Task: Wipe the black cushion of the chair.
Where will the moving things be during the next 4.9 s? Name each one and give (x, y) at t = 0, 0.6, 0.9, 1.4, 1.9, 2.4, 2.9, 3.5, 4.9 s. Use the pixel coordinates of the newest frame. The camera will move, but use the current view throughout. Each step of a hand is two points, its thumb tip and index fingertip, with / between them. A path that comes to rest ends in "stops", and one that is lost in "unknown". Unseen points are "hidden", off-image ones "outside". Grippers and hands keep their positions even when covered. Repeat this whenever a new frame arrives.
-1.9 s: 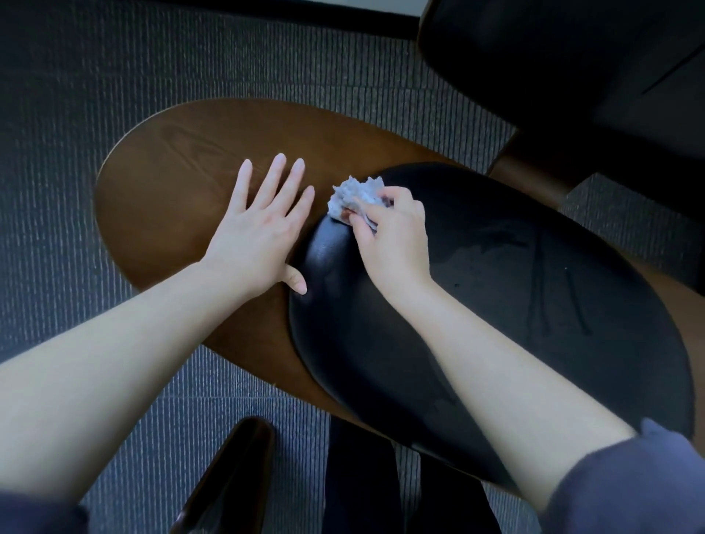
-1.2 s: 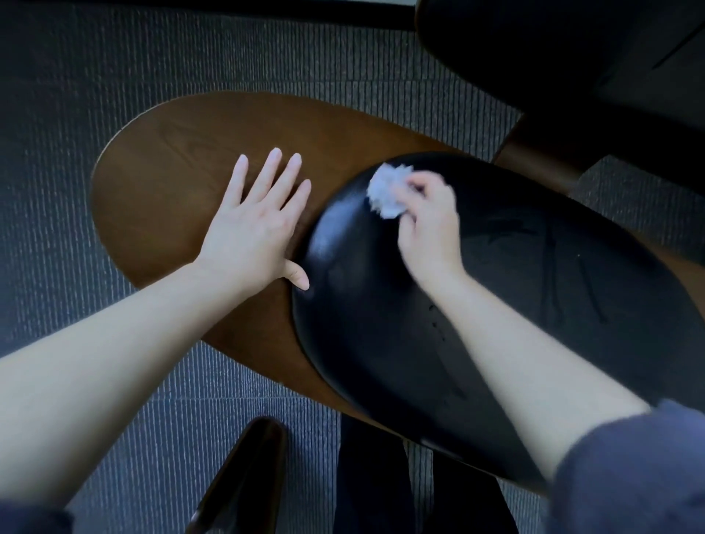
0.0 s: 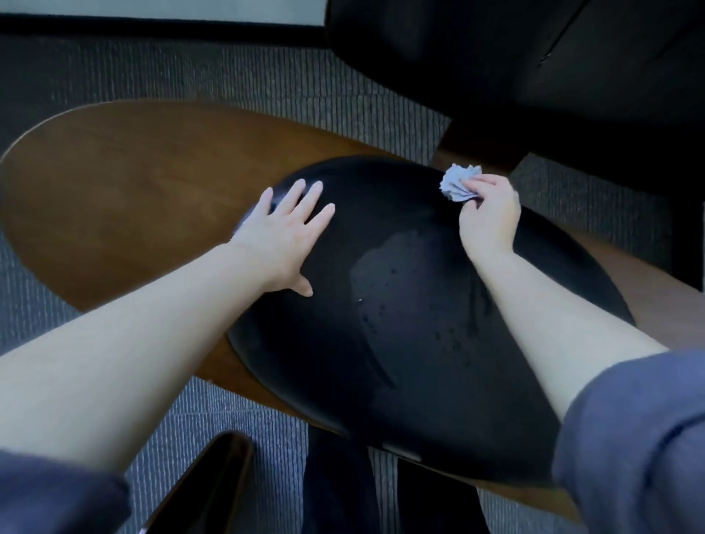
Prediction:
crumpled pale blue-gray cloth: (460, 183) (436, 176) (462, 172) (507, 191) (483, 185) (498, 192) (426, 186) (340, 236) (416, 448)
left hand: (312, 287)/(333, 197) (318, 273)/(347, 172) (321, 271)/(343, 171) (317, 272)/(338, 173) (318, 273)/(340, 175) (318, 274)/(341, 176) (318, 271)/(335, 168) (291, 319)/(297, 226) (314, 409)/(273, 344)
right hand: (481, 205)/(466, 183) (457, 192)/(447, 178) (470, 190)/(467, 178) (517, 202)/(521, 196) (494, 192)/(493, 187) (513, 211)/(503, 193) (444, 208)/(428, 191) (362, 256)/(341, 244) (436, 434)/(421, 450)

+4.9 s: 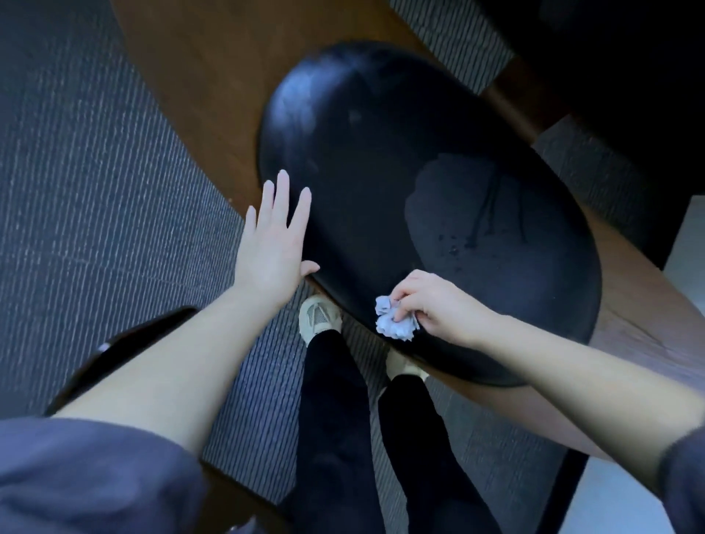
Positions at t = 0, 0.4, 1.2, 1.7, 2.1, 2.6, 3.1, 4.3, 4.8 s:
crumpled pale blue-gray cloth: (394, 318) (366, 323) (376, 332) (412, 308) (437, 321) (398, 253) (399, 196) (436, 195) (418, 274)
left hand: (315, 262)/(301, 184) (288, 266)/(295, 203) (335, 288)/(312, 236) (349, 258)/(339, 206) (358, 251)/(350, 192) (362, 228)/(364, 134) (364, 227)/(369, 116) (369, 228)/(370, 114) (371, 228)/(373, 111)
right hand: (416, 310)/(398, 322) (381, 324)/(370, 329) (384, 335)/(388, 341) (414, 312)/(417, 313) (445, 317)/(439, 322) (413, 248)/(399, 254) (416, 194)/(402, 197) (458, 198)/(446, 206) (431, 271)/(422, 280)

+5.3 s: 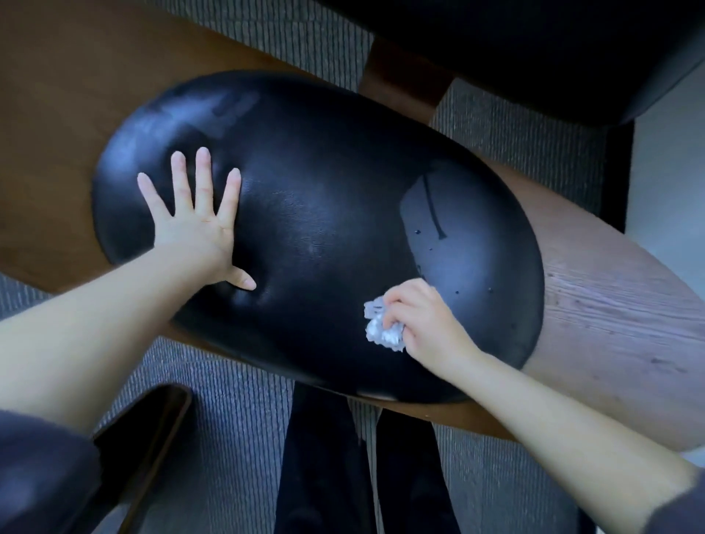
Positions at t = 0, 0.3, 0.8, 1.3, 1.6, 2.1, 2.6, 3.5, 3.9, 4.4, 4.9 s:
crumpled pale blue-gray cloth: (384, 325) (399, 211) (400, 99) (446, 146) (435, 190) (419, 224) (421, 219) (453, 137) (489, 170) (470, 224) (387, 104)
left hand: (271, 281)/(226, 161) (302, 270)/(288, 156) (373, 236)/(356, 132) (376, 236)/(354, 132) (375, 236)/(354, 132) (375, 238)/(355, 132) (375, 239)/(358, 134) (402, 249)/(399, 152) (400, 248)/(399, 150) (405, 240)/(402, 144) (369, 201)/(335, 108)
right hand: (403, 316)/(390, 327) (430, 221)/(406, 218) (425, 110)/(401, 105) (463, 150)/(444, 150) (456, 182)/(432, 194) (445, 218)/(416, 225) (441, 222)/(419, 223) (483, 154)/(455, 146) (513, 180)/(488, 178) (499, 224)/(466, 220) (400, 111)/(384, 113)

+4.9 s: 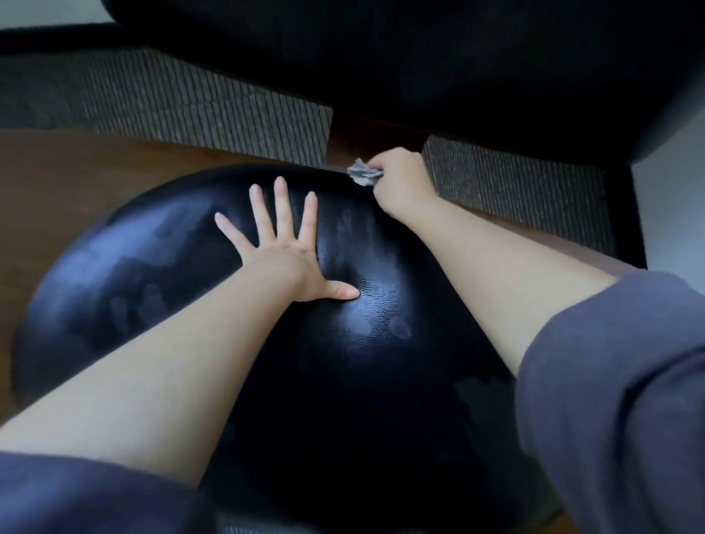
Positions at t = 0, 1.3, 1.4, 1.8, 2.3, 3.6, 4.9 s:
crumpled pale blue-gray cloth: (363, 173) (406, 524) (412, 503) outside outside (487, 245) (460, 428)
left hand: (363, 290)/(305, 190) (359, 451)/(332, 372) (336, 466)/(309, 391) (300, 494)/(261, 434) (228, 513)/(187, 468) (430, 403)/(390, 343) (401, 417)/(365, 353)
right hand: (379, 178)/(362, 182) (437, 524)/(403, 526) (441, 496)/(405, 503) outside outside (521, 255)/(486, 243) (489, 435)/(458, 431)

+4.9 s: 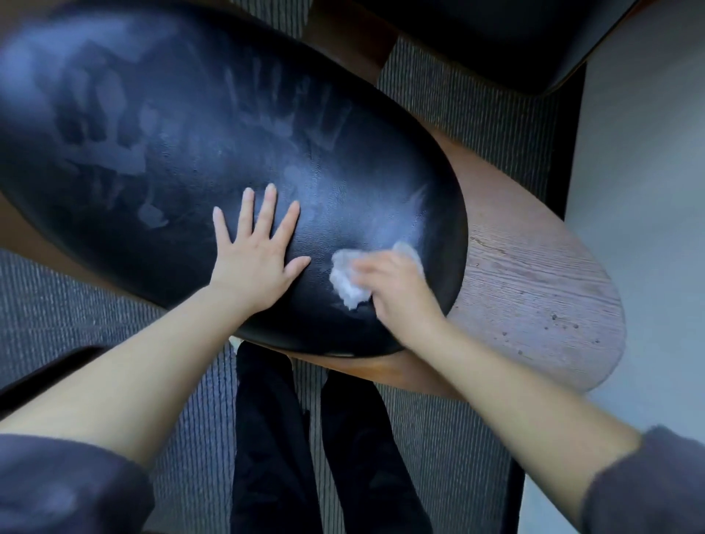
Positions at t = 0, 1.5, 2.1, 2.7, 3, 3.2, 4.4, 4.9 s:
crumpled pale blue-gray cloth: (355, 275) (419, 189) (363, 126) (343, 91) (218, 44) (396, 123) (310, 119) (369, 169)
left hand: (309, 252)/(293, 199) (278, 255)/(283, 203) (190, 171)/(178, 112) (192, 175)/(180, 111) (190, 172)/(180, 113) (188, 172)/(179, 113) (67, 121)/(12, 46) (85, 127)/(21, 51)
right hand: (374, 282)/(353, 279) (432, 209)/(426, 197) (357, 152)/(368, 130) (339, 116)/(353, 91) (241, 78)/(228, 39) (398, 150)/(404, 126) (318, 151)/(322, 128) (379, 205)/(377, 173)

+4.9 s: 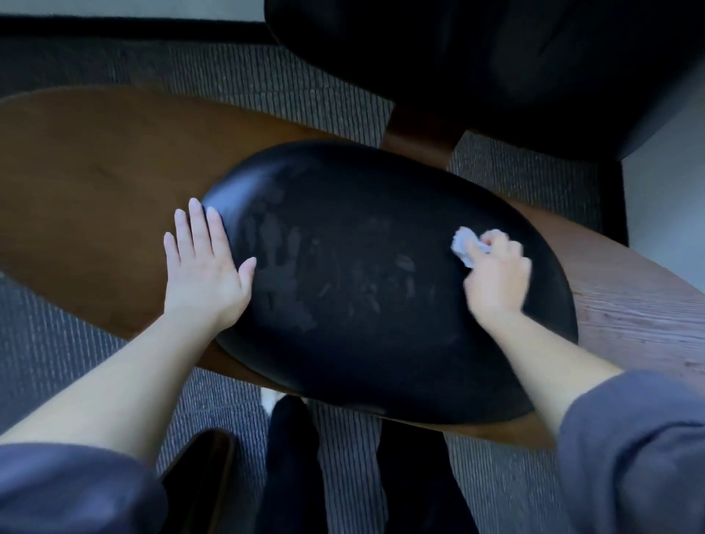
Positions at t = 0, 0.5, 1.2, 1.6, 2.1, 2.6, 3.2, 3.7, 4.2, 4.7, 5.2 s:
crumpled pale blue-gray cloth: (467, 246) (296, 241) (321, 266) (216, 297) (267, 304) (253, 282) (361, 284) (477, 332) (325, 345) (419, 309) (382, 295)
left hand: (249, 259)/(206, 213) (229, 280)/(211, 212) (225, 296)/(195, 208) (198, 284)/(198, 206) (203, 295)/(198, 205) (201, 297)/(198, 209) (198, 269)/(259, 218) (215, 272)/(257, 219) (200, 272)/(256, 218) (241, 300)/(260, 193) (244, 302)/(257, 193)
right hand: (484, 276)/(475, 248) (317, 268)/(298, 236) (311, 285)/(306, 279) (230, 326)/(213, 291) (255, 319)/(256, 315) (272, 306)/(259, 279) (366, 307)/(359, 291) (485, 359)/(467, 348) (324, 359)/(321, 366) (427, 328)/(405, 315) (398, 313)/(373, 306)

